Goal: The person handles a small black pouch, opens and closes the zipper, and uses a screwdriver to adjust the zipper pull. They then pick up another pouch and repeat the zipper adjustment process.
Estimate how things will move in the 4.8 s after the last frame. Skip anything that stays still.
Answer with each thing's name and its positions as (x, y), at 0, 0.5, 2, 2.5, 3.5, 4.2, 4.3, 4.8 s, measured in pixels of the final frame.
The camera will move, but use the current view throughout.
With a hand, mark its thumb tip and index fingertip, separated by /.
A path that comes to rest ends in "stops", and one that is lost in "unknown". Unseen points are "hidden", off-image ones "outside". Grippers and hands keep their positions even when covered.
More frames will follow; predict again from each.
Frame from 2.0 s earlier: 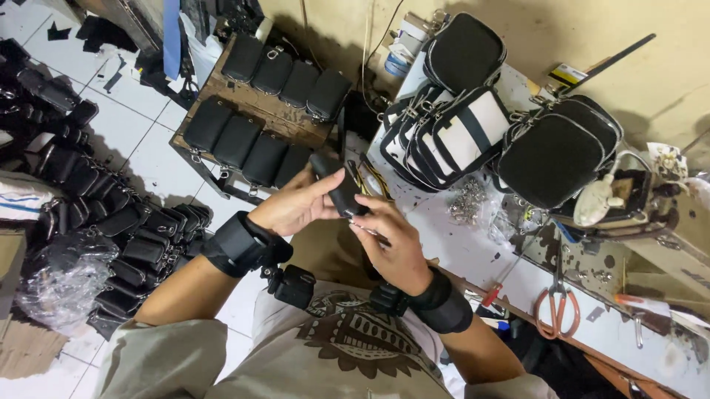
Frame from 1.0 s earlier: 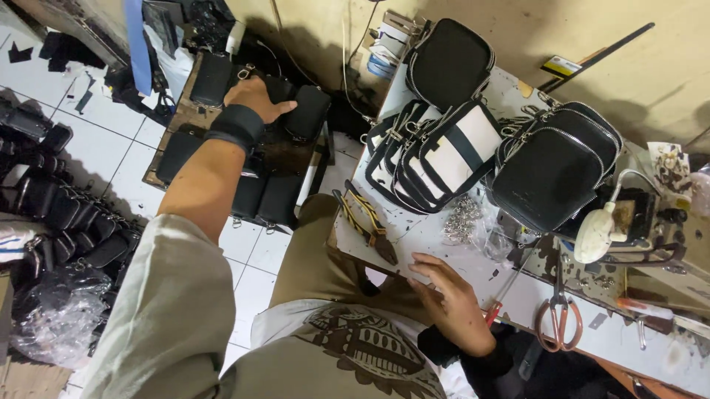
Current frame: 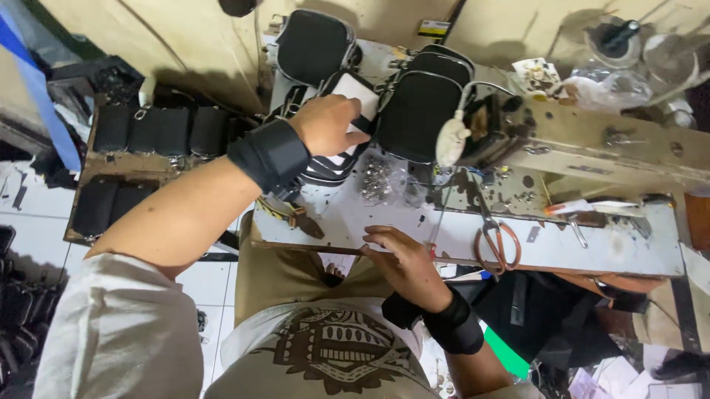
black pouch with white striped lining: (351, 105) (338, 94) (285, 218) (268, 195) (266, 178) (262, 185) (262, 189) (269, 188)
left hand: (364, 138)/(352, 119) (381, 125)/(365, 111) (316, 254)/(284, 183) (303, 219)/(269, 163) (301, 179)/(270, 157) (283, 174)/(284, 165) (281, 176)/(286, 169) (308, 196)/(285, 171)
right hand: (367, 252)/(362, 239) (378, 247)/(374, 233) (319, 213)/(323, 210) (316, 220)/(317, 203) (294, 227)/(308, 203) (287, 234)/(296, 235) (283, 238)/(294, 246) (310, 230)/(306, 230)

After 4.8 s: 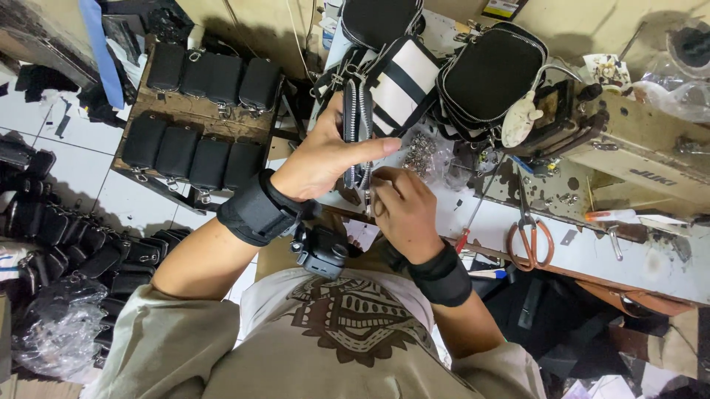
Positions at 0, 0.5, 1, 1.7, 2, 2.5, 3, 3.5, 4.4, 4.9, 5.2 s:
black pouch with white striped lining: (357, 131) (376, 146) (383, 181) (379, 184) (374, 160) (381, 165) (378, 186) (384, 201) (385, 195) (383, 205) (380, 202)
left hand: (401, 143)/(380, 115) (384, 197)/(395, 128) (359, 187)/(391, 150) (377, 213)/(389, 158) (396, 208)/(388, 146) (381, 202)/(390, 142) (388, 216)/(390, 161) (379, 218)/(397, 170) (391, 220)/(393, 176) (366, 218)/(388, 181) (388, 248)/(395, 179)
right hand: (377, 185)/(373, 184) (395, 180)/(394, 146) (395, 175)/(406, 170) (414, 153)/(414, 170) (383, 195)/(401, 140) (373, 208)/(394, 149) (403, 201)/(405, 162) (417, 188)/(421, 186) (402, 191)/(409, 177) (401, 194)/(415, 167) (400, 194)/(410, 176)

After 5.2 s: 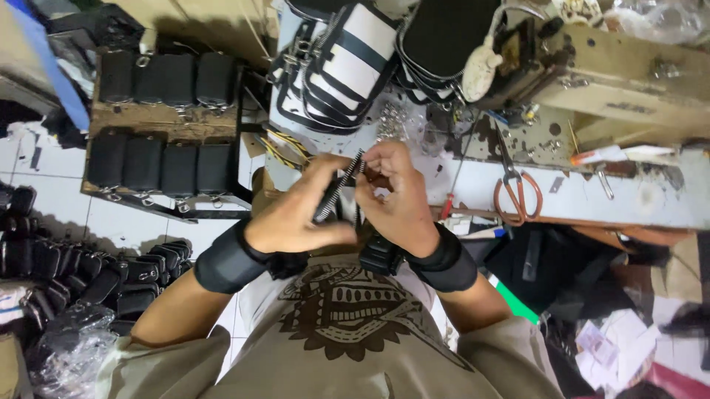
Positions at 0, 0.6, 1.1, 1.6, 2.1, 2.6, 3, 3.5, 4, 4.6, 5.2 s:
black pouch with white striped lining: (342, 192) (356, 205) (358, 194) (348, 198) (346, 199) (346, 194) (339, 177) (327, 169) (326, 164) (345, 181) (347, 170)
left hand: (359, 239)/(354, 164) (360, 193)/(358, 180) (357, 182)/(348, 174) (347, 188)/(343, 175) (348, 185)/(346, 172) (344, 171)/(349, 168) (337, 151)/(331, 152) (327, 133)/(310, 132) (328, 123)/(323, 125) (350, 147)/(343, 147) (348, 133)/(342, 127)
right hand: (362, 179)/(368, 159) (371, 186)/(367, 174) (414, 195)/(420, 181) (451, 199)/(450, 185) (408, 152)/(401, 150) (389, 154)/(383, 154) (388, 154)/(384, 149) (388, 149)/(384, 143) (388, 146)/(389, 141) (380, 115)/(388, 121) (375, 91)/(392, 94)

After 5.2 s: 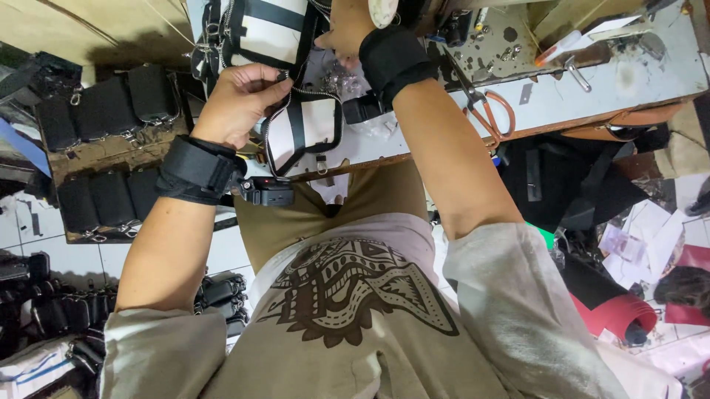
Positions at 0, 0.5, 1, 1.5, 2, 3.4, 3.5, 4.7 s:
black pouch with white striped lining: (302, 126) (294, 99) (304, 81) (298, 81) (294, 82) (275, 109) (273, 122) (273, 161)
small metal zipper pull: hidden hidden hidden hidden hidden (310, 79) (304, 82) (291, 115)
left hand: (292, 85)/(285, 80) (284, 49)/(266, 62) (291, 33)/(281, 32) (285, 28)/(276, 32) (287, 24)/(263, 35) (281, 70)/(275, 68) (274, 85)/(272, 77) (291, 129)/(294, 122)
right hand: (318, 42)/(336, 42) (308, 25)/(304, 27) (287, 33)/(283, 30) (292, 49)/(288, 47) (292, 56)/(286, 55) (314, 74)/(316, 66) (311, 87)/(308, 77) (296, 110)/(292, 103)

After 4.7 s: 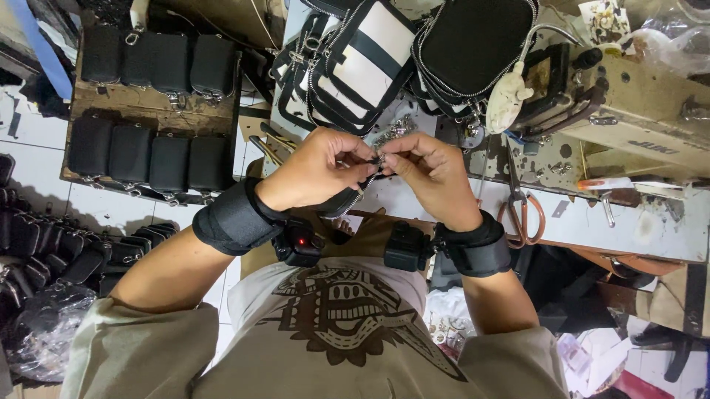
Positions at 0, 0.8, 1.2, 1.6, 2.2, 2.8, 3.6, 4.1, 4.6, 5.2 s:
black pouch with white striped lining: (344, 195) (347, 194) (349, 192) (345, 190) (353, 186) (354, 189) (363, 202) (366, 206) stops
small metal zipper pull: (379, 158) (377, 158) (375, 158) (368, 165) (371, 171) (370, 175) (369, 183) (366, 189) stops
left hand: (374, 171)/(379, 165) (372, 171)/(377, 163) (375, 167)/(378, 161) (363, 160)/(367, 161) (363, 167)/(366, 170) (363, 173)/(367, 172) (364, 180)/(368, 183) (365, 183)/(367, 188) (370, 184)/(370, 188) (371, 188)/(369, 192)
right hand: (387, 156)/(384, 147) (383, 157)/(379, 149) (382, 159)/(376, 148) (377, 174)/(376, 166) (390, 175)/(381, 175) (379, 182)/(378, 178) (371, 191)/(373, 190) (368, 199)/(370, 194) (368, 196)/(371, 190) (363, 195)/(370, 196)

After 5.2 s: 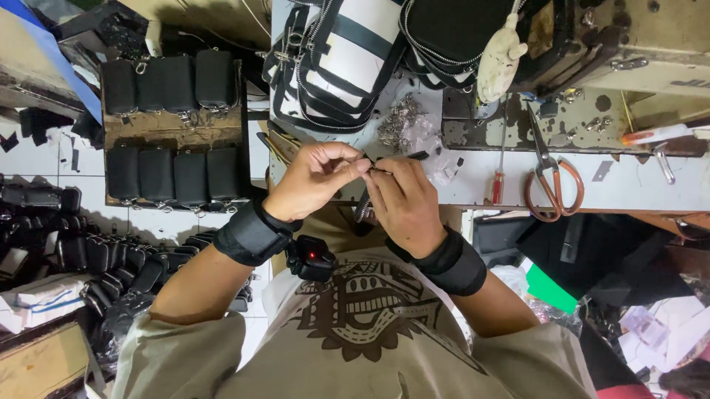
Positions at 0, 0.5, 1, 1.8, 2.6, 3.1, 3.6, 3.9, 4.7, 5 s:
black pouch with white striped lining: (369, 188) (365, 188) (368, 187) (370, 188) (370, 184) (367, 187) (371, 188) (376, 187) (354, 147) (344, 143)
red-handled screwdriver: (499, 173) (499, 173) (499, 173) (499, 173) (499, 173) (499, 173) (499, 173) (499, 173) (507, 119) (519, 158)
small metal zipper pull: (367, 166) (366, 165) (365, 165) (365, 168) (364, 165) (366, 165) (369, 166) (377, 165) (356, 126) (345, 119)
left hand: (369, 166)/(370, 169) (363, 163)/(364, 168) (361, 160)/(365, 169) (364, 161)/(366, 168) (359, 153)/(362, 169) (354, 153)/(359, 174) (365, 158)/(366, 176) (374, 162)/(374, 171) (344, 113)/(354, 128) (336, 106)/(344, 120)
right hand: (365, 174)/(372, 173) (365, 176)/(374, 177) (367, 174)/(371, 173) (365, 176)/(371, 177) (366, 177)/(372, 177) (366, 178)/(375, 178) (371, 174)/(377, 177) (377, 167)/(383, 174) (505, 153)/(511, 124) (536, 182)/(534, 186)

